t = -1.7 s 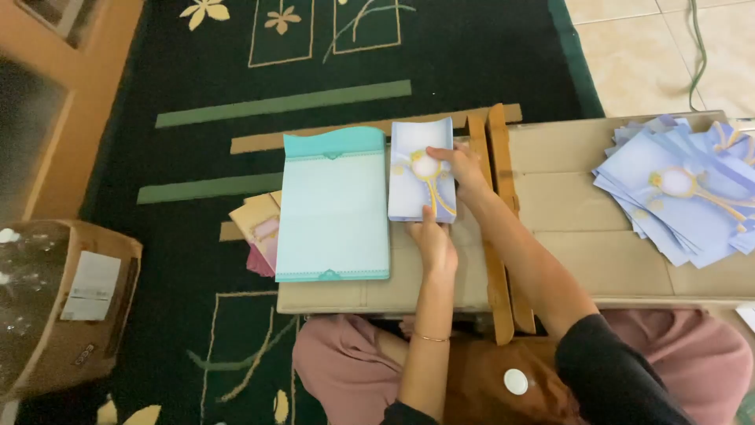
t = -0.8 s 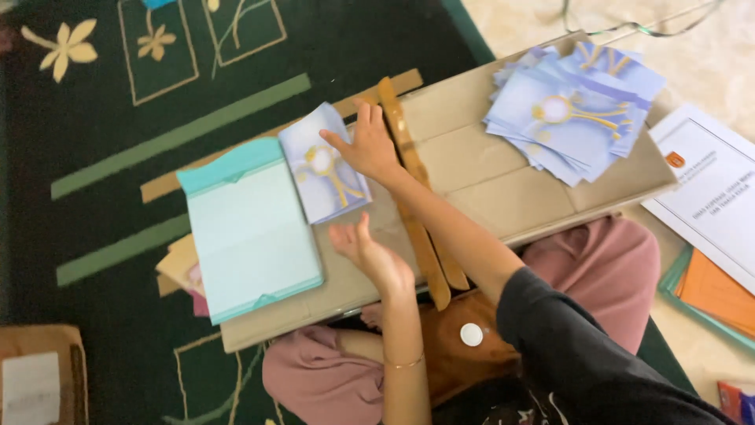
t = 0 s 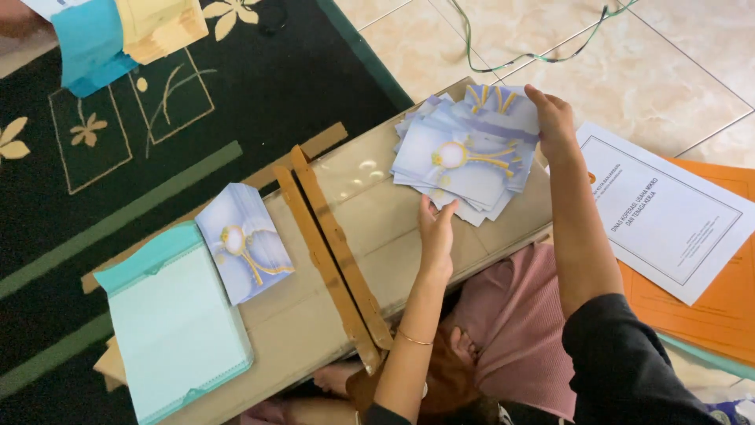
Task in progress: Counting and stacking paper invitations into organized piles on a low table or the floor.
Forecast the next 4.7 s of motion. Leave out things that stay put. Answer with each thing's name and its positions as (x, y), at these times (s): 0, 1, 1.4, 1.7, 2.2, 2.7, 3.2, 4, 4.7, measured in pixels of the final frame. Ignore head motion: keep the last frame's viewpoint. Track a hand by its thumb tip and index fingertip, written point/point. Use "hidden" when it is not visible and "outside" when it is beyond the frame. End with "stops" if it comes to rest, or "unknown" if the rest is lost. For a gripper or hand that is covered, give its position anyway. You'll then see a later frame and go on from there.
loose pile of lavender invitations: (464, 156) (396, 244) (378, 276) (378, 283) (342, 314) stops
gathered bunch of lavender invitations: hidden hidden hidden (355, 285) (332, 308) (313, 313) (317, 314) (326, 324) (316, 329)
lavender invitation with gold ornament: hidden hidden hidden hidden (379, 269) (363, 280) (317, 315) hidden hidden
lavender invitation with gold ornament: hidden hidden hidden hidden hidden hidden hidden (381, 250) (345, 282)
left hand: (457, 197)/(423, 194) (399, 268)/(350, 261) (382, 297)/(351, 283) (359, 297)/(339, 289) (316, 322)/(307, 304) (300, 330)/(296, 314) (302, 329)/(285, 326) (311, 331)/(294, 327) (288, 336)/(297, 320)
right hand: (522, 80)/(533, 96) (438, 222)/(449, 192) (395, 280)/(408, 242) (370, 320)/(376, 288) (371, 303)/(367, 291) (395, 273)/(397, 263) (384, 295)/(411, 234) (388, 284)/(412, 228) (374, 287)/(377, 260)

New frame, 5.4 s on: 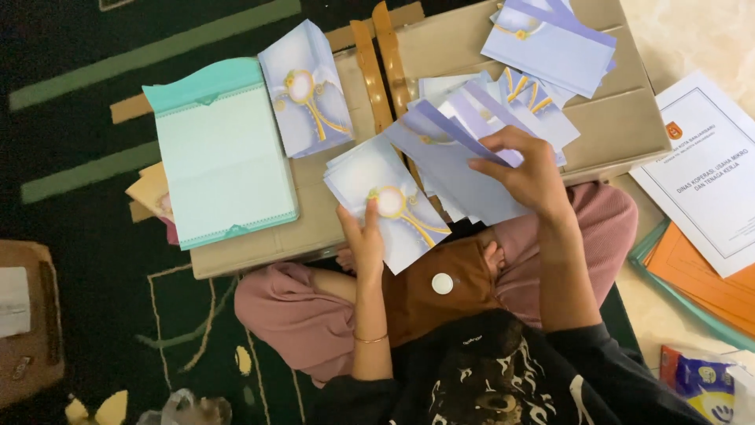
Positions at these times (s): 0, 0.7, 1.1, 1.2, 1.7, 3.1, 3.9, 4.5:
gathered bunch of lavender invitations: (386, 203) (405, 222) (382, 203) (390, 214) (386, 209) (410, 190) (406, 180) (400, 183)
lavender invitation with gold ornament: (458, 163) (435, 177) (469, 128) (408, 159) (391, 191) (412, 190) hidden hidden
lavender invitation with gold ornament: hidden hidden hidden (488, 117) (488, 117) (489, 106) (410, 170) (401, 182)
left hand: (370, 201)/(349, 195) (375, 194)/(369, 181) (367, 181)/(338, 191) (352, 183)/(343, 186) (367, 209)/(350, 195) (395, 180)/(378, 172) (394, 173)/(374, 163) (402, 175)/(361, 165)
right hand: (475, 165)/(476, 149) (450, 165)/(456, 149) (489, 139)/(490, 135) (446, 214)/(430, 192) (400, 211)/(427, 143) (535, 117)/(521, 107) (434, 192)/(447, 146) (468, 166)/(494, 124)

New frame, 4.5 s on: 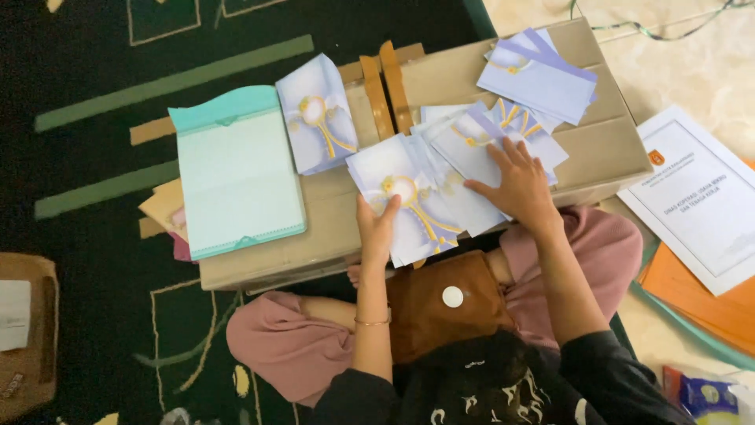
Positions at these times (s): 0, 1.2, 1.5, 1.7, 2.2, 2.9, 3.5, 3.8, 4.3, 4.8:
lavender invitation with gold ornament: hidden hidden (461, 165) (460, 165) (480, 127) (405, 199) hidden hidden hidden hidden
lavender invitation with gold ornament: hidden hidden hidden hidden hidden (470, 171) (414, 183) (404, 200) hidden hidden
lavender invitation with gold ornament: hidden hidden hidden hidden hidden hidden hidden (453, 166) (469, 157) (403, 200)
left hand: (405, 190)/(367, 183) (395, 179)/(357, 184) (396, 194)/(374, 186) (396, 196)/(374, 190) (381, 193)/(371, 187) (386, 192)/(369, 187) (370, 187)/(369, 183) (393, 191)/(369, 185) stops
right hand: (466, 183)/(490, 146) (436, 185)/(439, 167) (455, 197)/(497, 150) (454, 198)/(502, 145) (490, 145)/(519, 96) (472, 195)/(512, 154) (454, 180)/(453, 158) (451, 182)/(475, 157) (489, 151)/(500, 138) (438, 183)/(437, 165)

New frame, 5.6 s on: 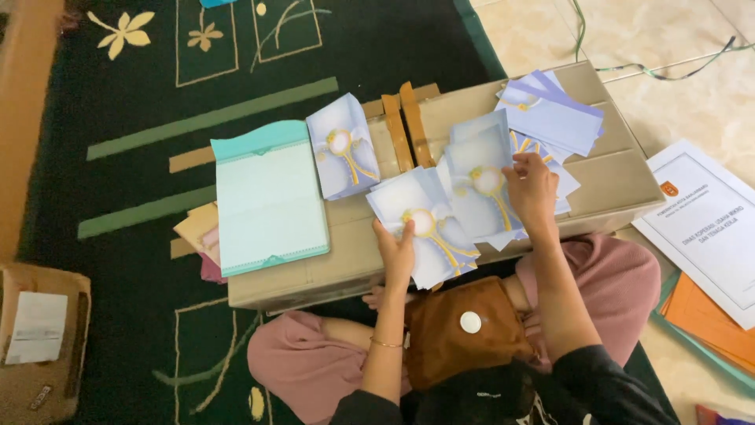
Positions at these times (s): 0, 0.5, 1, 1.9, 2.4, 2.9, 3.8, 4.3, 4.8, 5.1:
lavender invitation with gold ornament: hidden (476, 179) (489, 160) (474, 158) (425, 227) hidden hidden hidden hidden hidden
lavender invitation with gold ornament: hidden hidden hidden hidden (480, 189) (544, 147) (489, 156) (423, 222) hidden hidden
lavender invitation with gold ornament: hidden hidden hidden hidden hidden hidden hidden (488, 180) (501, 185) (540, 140)
left hand: (412, 216)/(383, 210) (414, 217)/(387, 211) (414, 215)/(387, 209) (392, 211)/(390, 209) (409, 216)/(386, 210) (412, 217)/(384, 213) (385, 213)/(385, 213) (412, 217)/(385, 212) (417, 211)/(376, 213) (409, 220)/(391, 217)
right hand: (506, 170)/(516, 162) (469, 188)/(500, 151) (504, 148)/(519, 131) (493, 142)/(497, 122) (459, 202)/(487, 159) (544, 138)/(555, 144) (498, 153)/(510, 128) (466, 194)/(494, 156) (513, 180)/(531, 164) (564, 132)/(574, 126)

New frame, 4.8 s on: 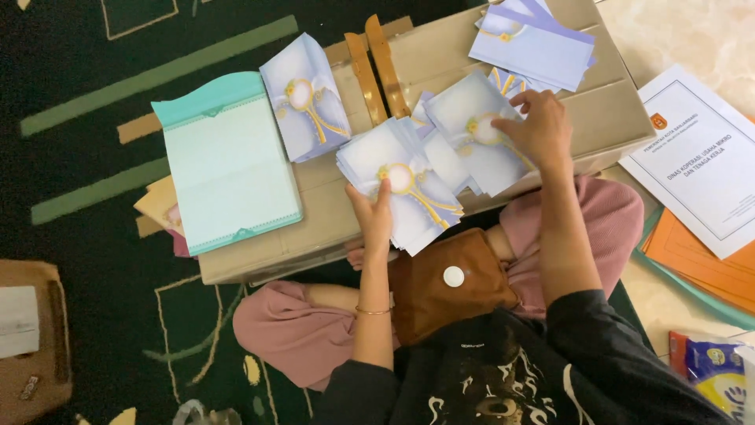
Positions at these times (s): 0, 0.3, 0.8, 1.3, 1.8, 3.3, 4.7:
gathered bunch of lavender invitations: (399, 183) (399, 181) (397, 182) (398, 182) (393, 182) (370, 204) (377, 208)
small bunch of lavender invitations: hidden hidden hidden hidden (482, 121) (470, 134) (513, 140)
lavender invitation with gold ornament: (481, 132) (523, 77) (400, 181) hidden hidden hidden hidden
lavender invitation with gold ornament: hidden hidden (481, 126) (487, 100) (397, 180) hidden hidden
left hand: (391, 169)/(349, 173) (384, 178)/(365, 176) (388, 171)/(357, 170) (387, 173)/(362, 170) (393, 175)/(365, 169) (361, 212)/(330, 203) (495, 160)/(481, 131)
right hand: (494, 126)/(514, 106) (549, 67)/(560, 58) (435, 143)/(431, 135) (510, 90)/(515, 83) (398, 176)/(421, 134) (494, 115)/(498, 98) (531, 148)/(555, 134)

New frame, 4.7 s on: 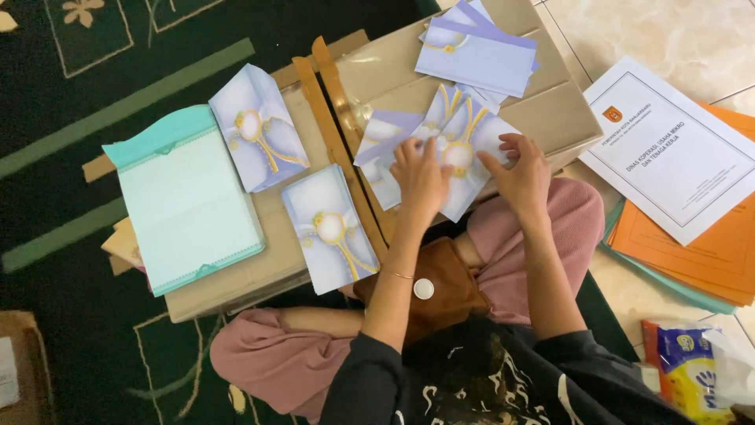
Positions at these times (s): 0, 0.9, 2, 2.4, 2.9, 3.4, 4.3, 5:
small bunch of lavender invitations: (460, 151) (464, 154) (434, 123) (423, 158) (382, 155) (325, 199) (343, 208) (350, 206)
lavender invitation with gold ornament: hidden hidden hidden hidden hidden (431, 155) (453, 108) (355, 203)
left hand: (449, 170)/(432, 143) (448, 158)/(416, 126) (410, 153)/(396, 135) (367, 156)/(390, 132) (379, 165)/(306, 173) (333, 196)/(291, 206) (343, 210)/(327, 194) (337, 206)/(310, 201)
right hand: (480, 157)/(502, 140) (471, 171)/(501, 149) (452, 130)/(458, 107) (521, 108)/(508, 83) (430, 176)/(434, 162) (449, 179)/(429, 127) (471, 83)/(479, 84) (408, 154)/(426, 93)

